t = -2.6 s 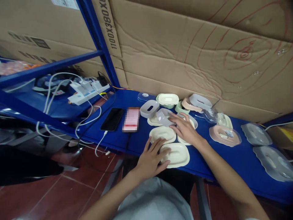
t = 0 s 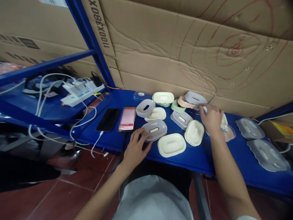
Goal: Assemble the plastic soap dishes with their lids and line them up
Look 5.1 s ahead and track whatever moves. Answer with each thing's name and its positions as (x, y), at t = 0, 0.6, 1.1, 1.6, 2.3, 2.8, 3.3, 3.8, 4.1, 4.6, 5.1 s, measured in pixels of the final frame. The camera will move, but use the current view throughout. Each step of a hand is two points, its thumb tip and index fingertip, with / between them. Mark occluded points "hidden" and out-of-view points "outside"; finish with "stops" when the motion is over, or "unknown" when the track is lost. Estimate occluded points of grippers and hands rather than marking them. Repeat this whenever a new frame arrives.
cream soap dish base: (172, 145) (172, 145) (172, 145) (172, 145) (172, 145) (172, 145) (175, 140) (173, 138) (171, 139) (163, 139) (154, 137)
cream soap dish base: (194, 133) (194, 133) (194, 133) (194, 133) (194, 133) (194, 133) (194, 133) (194, 133) (194, 133) (189, 139) (181, 139)
gray slotted soap tray: (154, 130) (154, 130) (156, 131) (155, 131) (153, 132) (154, 130) (177, 112) (248, 157) (241, 148) (245, 154) (245, 154)
clear lid with sticker: (204, 111) (209, 110) (209, 113) (175, 117) (154, 129) (154, 128) (178, 110) (249, 155) (242, 146) (246, 152) (246, 152)
left hand: (149, 141)/(150, 136) (149, 141)/(150, 136) (151, 142)/(150, 136) (149, 141)/(144, 127) (149, 141)/(145, 128) (149, 139)/(147, 127) (165, 156)/(170, 148) (189, 158)/(196, 146) (189, 154)/(192, 145) (166, 149)/(168, 140) (154, 147)/(159, 139)
right hand: (199, 109)/(200, 107) (205, 111)/(213, 107) (211, 111)/(216, 108) (181, 123)/(177, 115) (160, 141)/(152, 130) (160, 139)/(154, 127) (182, 124)/(184, 109) (243, 160)/(261, 153) (230, 148)/(247, 140) (196, 146)/(192, 135) (166, 123)/(160, 119)

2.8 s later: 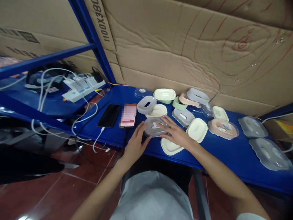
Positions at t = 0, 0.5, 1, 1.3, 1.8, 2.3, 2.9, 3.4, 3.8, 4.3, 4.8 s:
cream soap dish base: (172, 145) (177, 137) (174, 135) (172, 136) (164, 136) (155, 133) (153, 136) (156, 136) hidden hidden hidden
cream soap dish base: (197, 130) (197, 130) (197, 130) (197, 130) (190, 137) (183, 136) stops
cream soap dish base: (164, 94) (164, 94) (164, 94) (164, 94) (164, 94) (164, 94) (164, 94) (164, 94) (164, 94) (164, 94) (166, 102)
gray slotted soap tray: (156, 127) (179, 109) (250, 156) (243, 147) (247, 153) stops
gray slotted soap tray: (147, 105) (147, 105) (147, 105) (147, 105) (147, 105) (147, 105) (159, 125) (158, 129) (156, 129) (158, 131) (159, 131)
clear lid with sticker: (156, 125) (181, 106) (251, 154) (244, 145) (248, 151) stops
left hand: (150, 136)/(148, 124) (166, 153)/(171, 144) (190, 155)/(197, 143) (190, 152)/(193, 143) (166, 146)/(169, 137) (155, 143)/(160, 136) (156, 144)/(149, 124) (154, 140)/(156, 130) (153, 141)/(155, 131) (153, 140)/(154, 132) (154, 141)/(155, 134)
right hand: (161, 136)/(155, 123) (184, 121)/(187, 105) (245, 159)/(264, 152) (232, 147)/(250, 139) (197, 143)/(194, 133) (167, 120)/(161, 116) (159, 133)/(155, 128) (161, 140)/(152, 134) (161, 140)/(153, 134) (168, 100)/(166, 98) (162, 105)/(161, 100)

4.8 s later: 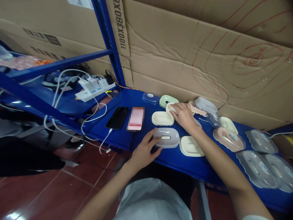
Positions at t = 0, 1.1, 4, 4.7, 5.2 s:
cream soap dish base: (191, 146) (191, 146) (191, 146) (191, 146) (198, 145)
cream soap dish base: (228, 125) (228, 125) (230, 118) (206, 120) (204, 121)
gray slotted soap tray: (166, 137) (166, 140) (242, 129) stops
clear lid with sticker: (151, 98) (166, 135) (243, 127) stops
left hand: (160, 147)/(161, 140) (160, 149)/(155, 126) (160, 146)/(163, 142) (181, 129)/(183, 125) (190, 158)/(190, 146)
right hand: (170, 111)/(168, 106) (177, 145)/(171, 132) (233, 119)/(236, 122) (210, 123)/(210, 120) (186, 132)/(188, 125)

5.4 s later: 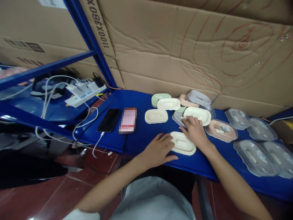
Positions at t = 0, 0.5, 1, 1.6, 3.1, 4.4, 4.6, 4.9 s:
cream soap dish base: (182, 143) (168, 140) (167, 138) (166, 141) hidden hidden hidden hidden
cream soap dish base: (197, 116) (192, 121) stops
gray slotted soap tray: (179, 118) (181, 120) (190, 117) (169, 134) (165, 138) stops
clear lid with sticker: hidden (209, 113) (209, 113) (209, 113) (168, 132) stops
left hand: (178, 159)/(174, 147) (163, 148)/(162, 144) (163, 146)/(162, 138) (161, 145)/(165, 135) (162, 146)/(158, 128) (160, 143)/(159, 128) stops
right hand: (181, 126)/(182, 119) (185, 124)/(182, 122) (186, 124)/(184, 116) (170, 148)/(165, 136) (176, 139)/(172, 123) (170, 148)/(165, 132) (171, 148)/(165, 133) (173, 145)/(165, 133)

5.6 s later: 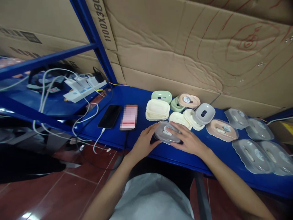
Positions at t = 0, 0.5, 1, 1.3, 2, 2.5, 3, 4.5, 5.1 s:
cream soap dish base: (179, 119) (179, 119) (179, 119) (179, 119) (183, 122) (181, 127) (182, 132) hidden hidden
gray slotted soap tray: (167, 133) (168, 132) (169, 133) (171, 133) (225, 113) stops
gray slotted soap tray: (204, 113) (204, 113) (204, 113) (204, 113) (204, 113) (206, 111) (201, 116) (169, 134) (169, 135)
clear lid with sticker: (168, 131) (169, 130) (169, 131) (171, 131) (225, 111) stops
clear lid with sticker: (187, 100) (187, 100) (187, 100) (187, 100) (187, 100) (187, 100) (187, 100) (184, 102) (169, 132)
left hand: (161, 140)/(161, 124) (161, 140)/(161, 124) (161, 140)/(162, 125) (162, 141)/(161, 125) (183, 129)/(183, 125) (183, 136)/(180, 130) (179, 143)/(181, 136) (163, 143)/(167, 135) (162, 142)/(162, 125)
right hand: (172, 143)/(167, 129) (171, 142)/(166, 127) (172, 146)/(169, 129) (173, 145)/(171, 129) (217, 111)/(224, 108) (189, 121)/(192, 116) (199, 123)/(194, 118) (183, 114)/(185, 103) (176, 146)/(171, 131)

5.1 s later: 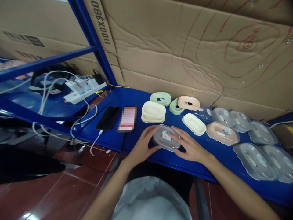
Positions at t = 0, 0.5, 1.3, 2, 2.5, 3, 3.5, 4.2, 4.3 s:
cream soap dish base: (154, 111) (154, 111) (153, 114) (159, 140) (149, 130) (149, 132) stops
cream soap dish base: (194, 124) (194, 124) (194, 124) (194, 120) (173, 145) (171, 148) (167, 157) hidden hidden
gray slotted soap tray: (167, 138) (167, 138) (178, 125) stops
pink slotted soap tray: (189, 103) (189, 103) (189, 103) (189, 103) (189, 103) (193, 101) (172, 145) (178, 141) (178, 142)
clear lid with sticker: (167, 136) (166, 136) (178, 123) stops
left hand: (160, 146)/(160, 128) (160, 145)/(161, 129) (154, 126)/(157, 118) (159, 150)/(164, 148) (155, 143)/(161, 137) (162, 154)/(163, 152) (160, 152)/(162, 135) (156, 124)/(161, 116) (159, 114)/(163, 108)
right hand: (174, 149)/(168, 134) (174, 149)/(168, 133) (184, 131)/(184, 117) (190, 132)/(185, 124) (177, 151)/(170, 147) (193, 110)/(194, 107) (178, 160)/(171, 151) (183, 155)/(177, 145) (183, 156)/(177, 145)

